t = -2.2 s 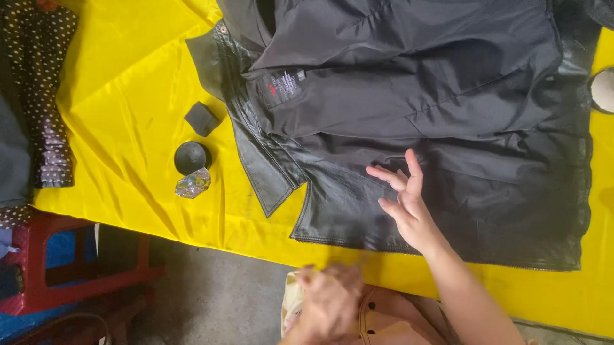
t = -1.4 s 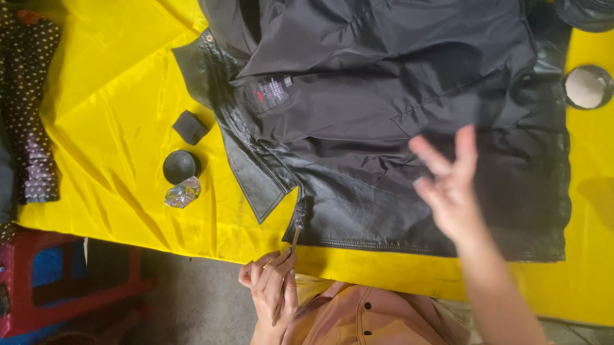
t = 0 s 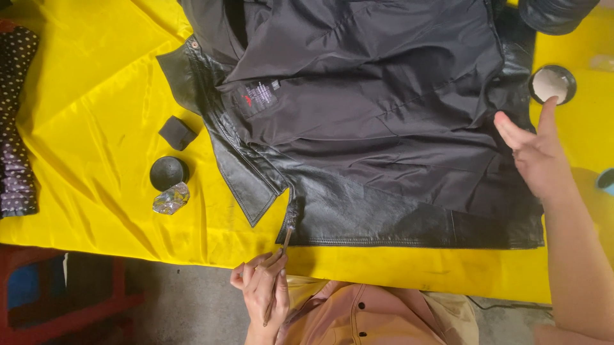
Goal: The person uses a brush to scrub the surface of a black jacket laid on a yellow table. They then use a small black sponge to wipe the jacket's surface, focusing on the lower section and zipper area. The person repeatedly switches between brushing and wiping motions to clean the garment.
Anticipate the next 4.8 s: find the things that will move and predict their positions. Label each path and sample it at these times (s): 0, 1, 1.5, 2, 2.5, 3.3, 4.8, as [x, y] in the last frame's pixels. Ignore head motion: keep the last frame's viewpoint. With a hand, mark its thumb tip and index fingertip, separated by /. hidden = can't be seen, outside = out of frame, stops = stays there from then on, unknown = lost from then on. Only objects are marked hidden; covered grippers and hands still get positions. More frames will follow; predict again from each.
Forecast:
wooden-handled brush with dark head: [283, 253] [288, 255] [298, 176] [290, 110] [294, 69] [359, 255] [319, 224]
black leather jacket: [369, 110] [369, 110] [369, 110] [379, 97] [374, 77] [374, 99] [374, 99]
left hand: [281, 268]/[288, 260] [282, 280]/[289, 264] [306, 211]/[313, 199] [303, 139]/[320, 126] [308, 102]/[314, 95] [359, 288]/[363, 275] [319, 240]/[326, 229]
right hand: [516, 151]/[548, 98] [483, 207]/[479, 181] [539, 241]/[531, 227] [447, 176]/[430, 169] [390, 167]/[377, 140] [452, 188]/[443, 170] [447, 189]/[440, 167]

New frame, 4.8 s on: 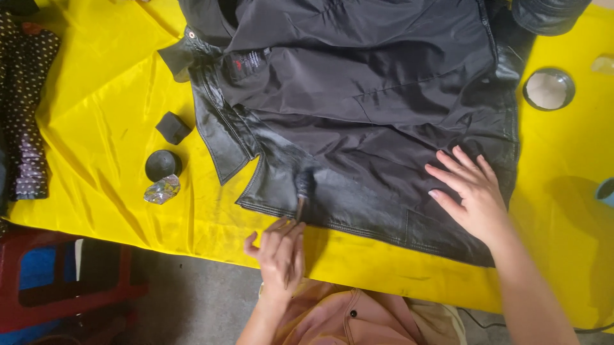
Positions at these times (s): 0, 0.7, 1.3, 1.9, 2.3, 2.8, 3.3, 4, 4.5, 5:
wooden-handled brush with dark head: [297, 220] [364, 233] [288, 238] [264, 243] [265, 242] [265, 242] [265, 242] [327, 229] [363, 238] [366, 237]
left hand: [296, 236]/[304, 226] [350, 264]/[368, 253] [287, 257]/[293, 251] [264, 257]/[270, 248] [266, 255]/[272, 248] [265, 256]/[272, 249] [265, 256]/[272, 249] [324, 250]/[331, 241] [349, 265]/[357, 264] [357, 253]/[373, 246]

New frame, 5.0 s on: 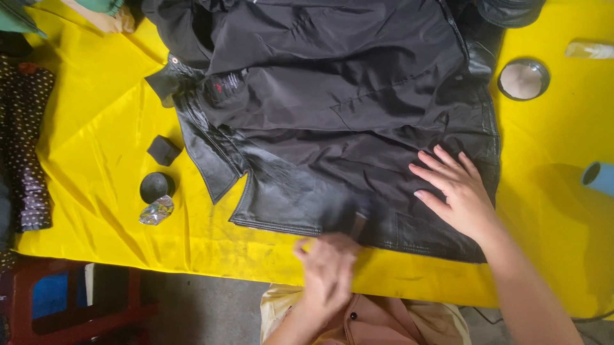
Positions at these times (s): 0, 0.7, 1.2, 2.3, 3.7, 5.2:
wooden-handled brush with dark head: [350, 243] [295, 225] [305, 241] [341, 263] [368, 244] [366, 260]
left hand: [342, 260]/[358, 252] [294, 236]/[300, 228] [302, 253]/[311, 244] [339, 264]/[350, 267] [359, 258]/[370, 258] [355, 276]/[363, 274]
right hand: [418, 193]/[410, 169] [420, 184]/[430, 187] stops

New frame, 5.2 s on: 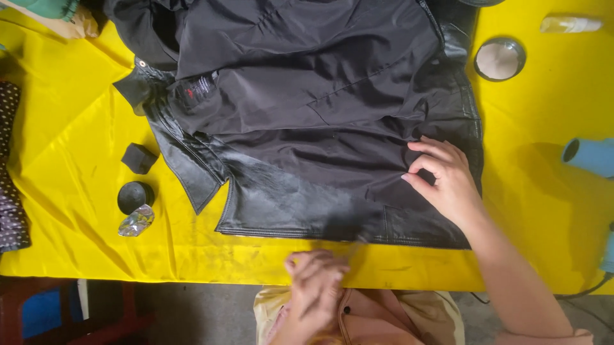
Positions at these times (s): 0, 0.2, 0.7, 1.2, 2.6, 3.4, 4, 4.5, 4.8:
wooden-handled brush with dark head: [349, 257] [288, 230] [357, 251] [329, 234] [298, 237] [311, 231] [329, 233] [297, 224] [323, 228]
left hand: [339, 275]/[348, 271] [282, 246]/[294, 238] [354, 266]/[362, 263] [323, 252]/[322, 237] [295, 255]/[302, 244] [306, 247]/[318, 240] [324, 234]/[333, 235] [290, 221]/[303, 221] [314, 229]/[325, 238]

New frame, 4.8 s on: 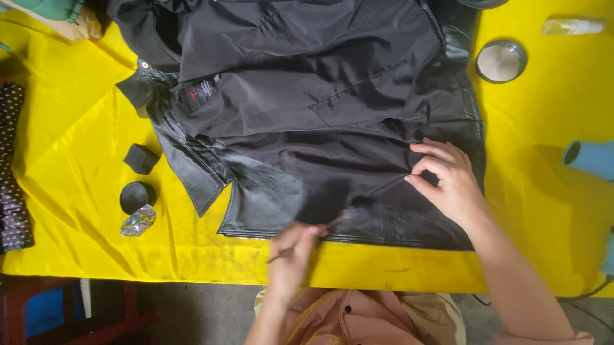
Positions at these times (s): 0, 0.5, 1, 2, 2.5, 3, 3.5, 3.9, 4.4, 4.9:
wooden-handled brush with dark head: [322, 229] [298, 249] [318, 247] [327, 255] [345, 251] [364, 269] [348, 264] [321, 254] [317, 238] [287, 229]
left hand: [313, 229]/[324, 239] [296, 247]/[305, 250] [318, 247]/[326, 252] [325, 262]/[332, 257] [344, 277]/[350, 271] [369, 296]/[369, 289] [343, 279]/[344, 276] [314, 276]/[322, 282] [315, 250]/[319, 251] [289, 242]/[288, 238]

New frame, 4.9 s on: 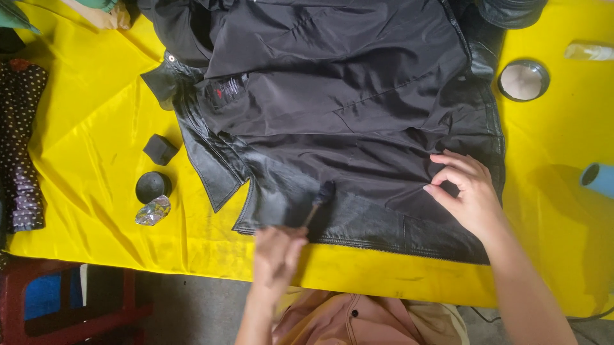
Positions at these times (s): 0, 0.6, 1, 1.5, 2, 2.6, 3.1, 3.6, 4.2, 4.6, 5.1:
wooden-handled brush with dark head: [304, 228] [277, 211] [195, 258] [137, 224] [183, 236] [240, 238] [242, 216] [263, 213] [254, 206] [237, 228] [297, 251]
left hand: [305, 240]/[304, 237] [273, 216]/[277, 219] [197, 257]/[202, 255] [138, 225]/[142, 219] [180, 248]/[182, 239] [228, 249]/[235, 241] [244, 225]/[248, 217] [264, 230]/[273, 219] [255, 218]/[261, 213] [234, 242]/[236, 233] [293, 276]/[298, 279]

